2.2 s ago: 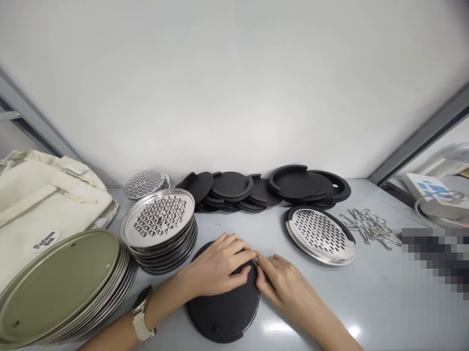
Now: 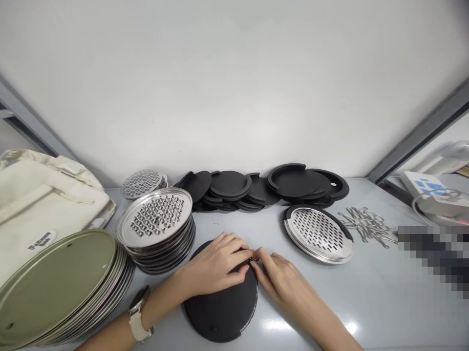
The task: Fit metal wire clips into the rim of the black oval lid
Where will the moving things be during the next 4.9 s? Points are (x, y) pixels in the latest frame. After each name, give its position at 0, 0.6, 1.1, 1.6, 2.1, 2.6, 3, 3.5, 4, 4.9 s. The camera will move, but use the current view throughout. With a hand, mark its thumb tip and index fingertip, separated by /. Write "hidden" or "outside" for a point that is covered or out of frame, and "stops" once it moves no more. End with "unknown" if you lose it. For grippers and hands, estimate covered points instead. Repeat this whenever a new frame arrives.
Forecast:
right hand: (255, 265)/(256, 269) (257, 265)/(257, 269) (257, 267)/(259, 273) (257, 267)/(260, 273) (257, 266)/(254, 263) (256, 267)/(259, 273) (257, 267)/(259, 274) (260, 266)/(259, 273) (257, 266)/(264, 275) (258, 264)/(255, 268)

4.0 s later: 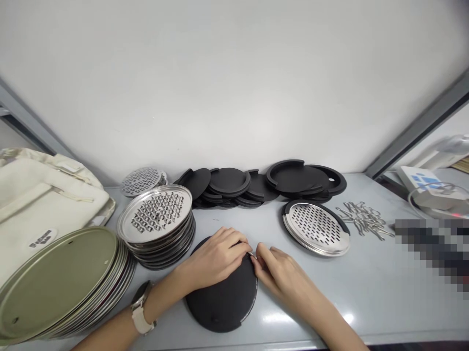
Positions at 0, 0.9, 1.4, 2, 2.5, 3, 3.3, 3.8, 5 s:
left hand: (243, 253)/(251, 253) (243, 256)/(247, 257) (245, 257)/(246, 258) (245, 263)/(243, 262) (245, 262)/(246, 259) (245, 261)/(244, 258) (243, 261)/(245, 260) (244, 262)/(244, 261) (241, 261)/(248, 259)
right hand: (256, 260)/(263, 268) (257, 258)/(255, 262) (253, 258)/(252, 264) stops

